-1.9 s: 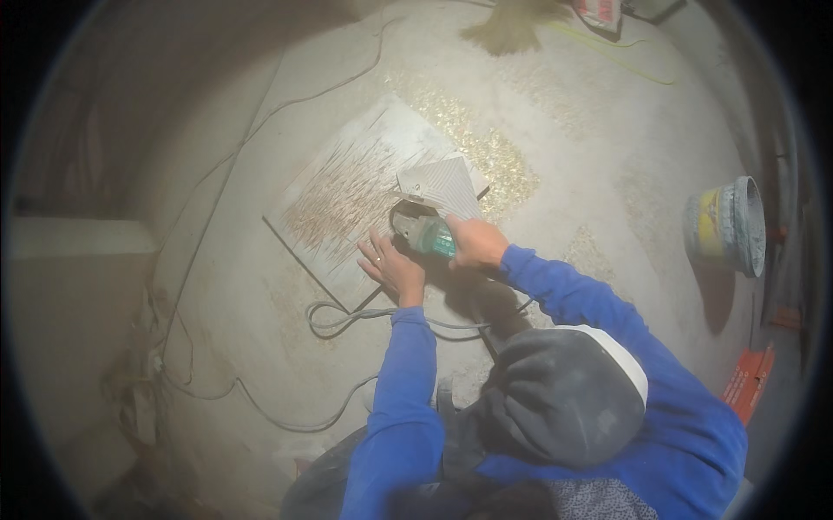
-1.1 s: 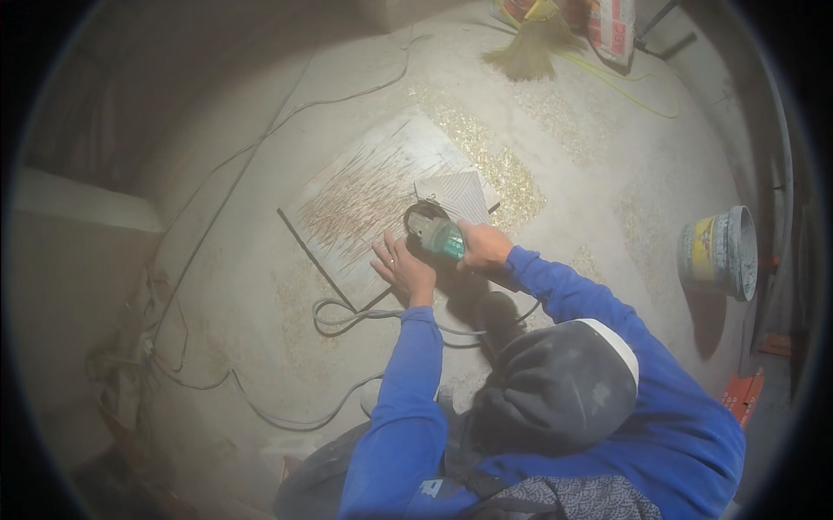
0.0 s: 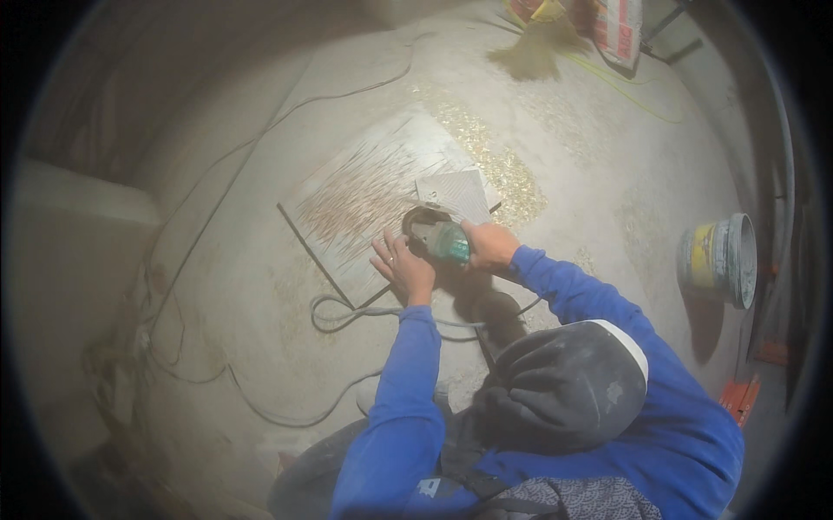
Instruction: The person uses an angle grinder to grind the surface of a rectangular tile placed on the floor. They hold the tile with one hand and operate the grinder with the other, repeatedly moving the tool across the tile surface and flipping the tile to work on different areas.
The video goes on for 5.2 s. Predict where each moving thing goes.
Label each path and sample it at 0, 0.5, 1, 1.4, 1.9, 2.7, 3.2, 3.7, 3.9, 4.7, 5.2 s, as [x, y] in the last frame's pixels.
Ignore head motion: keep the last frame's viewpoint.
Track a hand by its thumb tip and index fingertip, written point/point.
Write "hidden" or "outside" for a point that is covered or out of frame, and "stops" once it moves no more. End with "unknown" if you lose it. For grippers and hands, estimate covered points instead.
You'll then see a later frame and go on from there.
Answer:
green corded angle grinder: [450, 242] [452, 241] [454, 238] [453, 240] [449, 236] [477, 237] [537, 228] [559, 235] [556, 236] [544, 238] [536, 239]
small rectangular tile with a hole: [454, 204] [454, 204] [454, 204] [454, 204] [454, 204] [454, 204] [446, 204] [450, 197] [417, 145] [381, 156] [371, 193]
left hand: [412, 256]/[407, 240] [414, 256]/[408, 239] [416, 255]/[409, 240] [414, 255]/[408, 239] [411, 253]/[404, 236] [426, 245]/[401, 229] [473, 247]/[460, 207] [437, 185]/[439, 171] [394, 139]/[392, 128] [351, 157]/[344, 139] [335, 216]/[338, 193]
right hand: [468, 266]/[470, 235] [470, 263]/[471, 233] [471, 258]/[472, 233] [473, 260]/[472, 234] [465, 263]/[467, 232] [478, 264]/[471, 234] [534, 247]/[525, 228] [556, 249]/[548, 235] [554, 251]/[544, 231] [543, 252]/[530, 239] [533, 258]/[523, 238]

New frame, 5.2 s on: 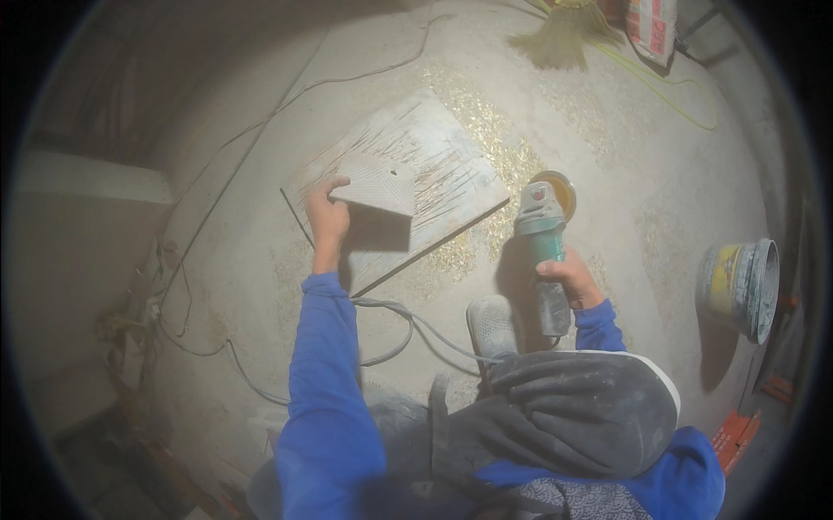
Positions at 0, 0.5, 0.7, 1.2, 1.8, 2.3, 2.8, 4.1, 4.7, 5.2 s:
green corded angle grinder: [545, 246] [523, 250] [507, 246] [439, 235] [462, 235] [485, 242] [441, 253] [494, 261] [539, 260] [498, 266]
small rectangular tile with a hole: [374, 185] [378, 207] [384, 208] [385, 197] [389, 196] [401, 207] [405, 202] [420, 180] [439, 222] [452, 210]
left hand: [337, 206]/[342, 182] [349, 223]/[338, 200] [352, 216]/[348, 195] [366, 218]/[347, 184] [388, 231]/[362, 189] [395, 234]/[378, 191] [391, 237]/[374, 195] [418, 193]/[394, 149] [441, 244]/[479, 207] [456, 302]/[449, 289]
right hand: [539, 267]/[532, 242] [520, 277]/[511, 247] [505, 277]/[499, 239] [442, 264]/[445, 227] [460, 262]/[454, 228] [487, 262]/[477, 244] [438, 281]/[450, 246] [485, 289]/[488, 249] [524, 284]/[533, 248] [510, 292]/[506, 248]

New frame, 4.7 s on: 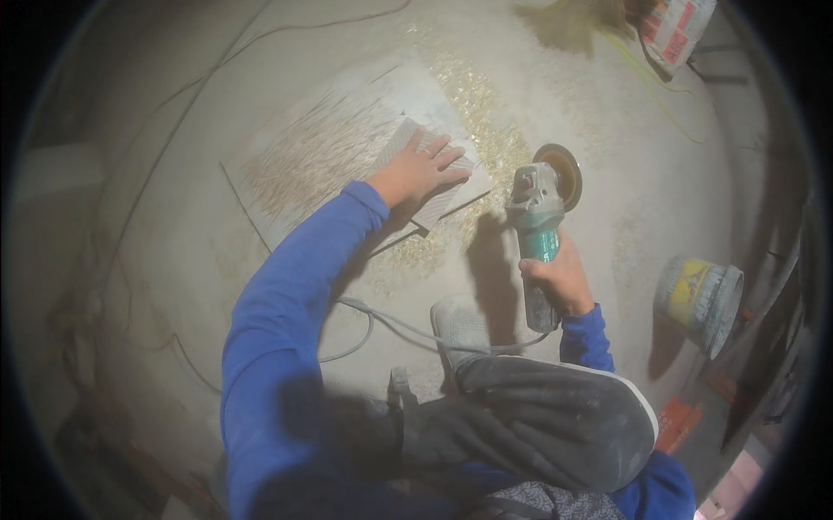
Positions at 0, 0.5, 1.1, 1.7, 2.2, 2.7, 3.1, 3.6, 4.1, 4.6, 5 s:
green corded angle grinder: [539, 239] [492, 238] [497, 223] [399, 216] [400, 209] [460, 222] [456, 203] [427, 185] [416, 173] stops
small rectangular tile with a hole: [424, 174] [449, 164] [408, 181] [384, 184] [383, 181] [382, 191] [382, 191] [382, 191] [372, 189] stops
left hand: [410, 199]/[464, 165] [423, 270]/[414, 253] [403, 233]/[391, 232] [354, 257]/[325, 244] [345, 235]/[334, 223] [454, 257]/[448, 240] [504, 270]/[495, 251] [424, 237]/[409, 231] [349, 210]/[342, 203] [348, 211]/[342, 203] [349, 211]/[336, 194]
right hand: [523, 264]/[529, 224] [503, 269]/[503, 219] [515, 254]/[513, 206] [432, 240]/[418, 199] [441, 236]/[422, 194] [466, 257]/[444, 210] [454, 244]/[438, 201] [429, 222]/[416, 189] [417, 204]/[407, 182] [417, 199]/[408, 182] [422, 197]/[409, 178]

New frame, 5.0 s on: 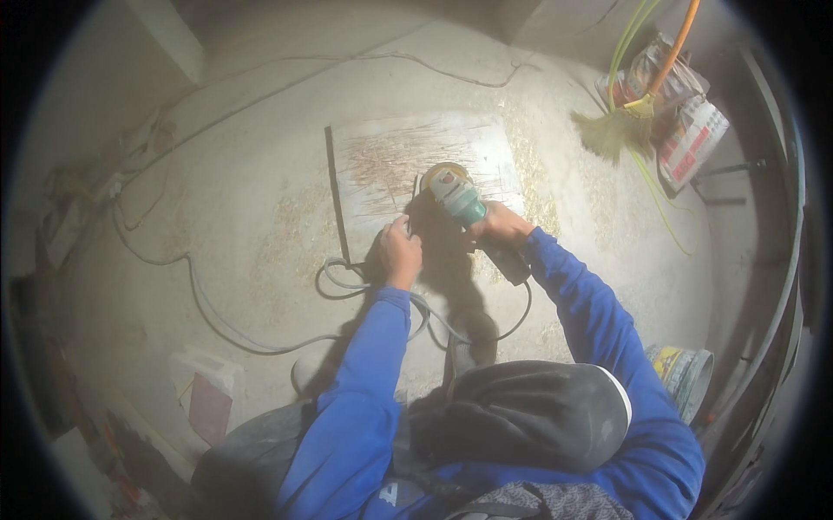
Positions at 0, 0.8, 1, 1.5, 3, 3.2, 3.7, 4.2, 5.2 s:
green corded angle grinder: [471, 212] [509, 209] [499, 209] [493, 207] [498, 222] stops
small rectangular tile with a hole: [440, 216] [461, 217] [457, 219] stops
left hand: [412, 233]/[407, 217] [427, 211]/[412, 180] [427, 230]/[412, 199] [428, 228]/[412, 198] [431, 225]/[418, 198] [432, 225]/[420, 198] [431, 225]/[421, 197] [422, 215]/[422, 199] [422, 217]/[421, 201]
right hand: [471, 233]/[464, 220] [505, 225]/[499, 212] [495, 227]/[488, 211] [489, 227]/[483, 212] [492, 231]/[485, 232] [492, 233]/[486, 234] [492, 237]/[484, 239] [492, 227]/[484, 229] [490, 232]/[481, 232]

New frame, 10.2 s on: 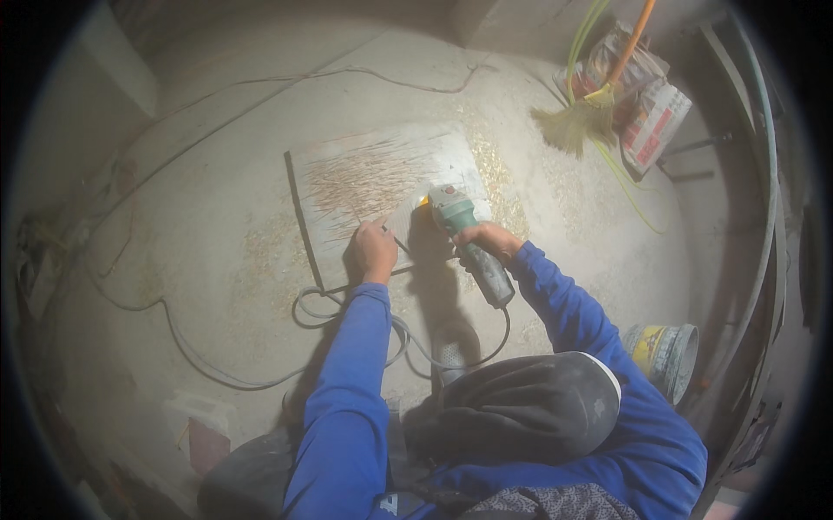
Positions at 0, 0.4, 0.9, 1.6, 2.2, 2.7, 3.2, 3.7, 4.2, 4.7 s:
green corded angle grinder: [466, 231] [471, 234] [468, 231] [469, 235] [472, 236] [475, 244] [514, 271] [517, 269] [509, 273] [504, 273]
small rectangular tile with a hole: [423, 226] [424, 225] [423, 226] [423, 226] [423, 225] [420, 226] [422, 231] [405, 223] [386, 238] [392, 249]
left hand: [391, 232]/[385, 219] [391, 233]/[385, 218] [392, 232]/[385, 217] [391, 232]/[385, 217] [390, 231]/[383, 217] [393, 232]/[380, 215] [408, 244]/[373, 222] [384, 236]/[371, 220] [352, 272]/[365, 251] [362, 286]/[386, 262]
right hand: [458, 240]/[452, 243] [462, 243]/[457, 244] [459, 241]/[453, 243] [461, 243]/[453, 245] [459, 243]/[454, 244] [467, 255]/[461, 252] [506, 279]/[496, 267] [512, 276]/[498, 260] [504, 281]/[489, 263] [500, 281]/[484, 264]

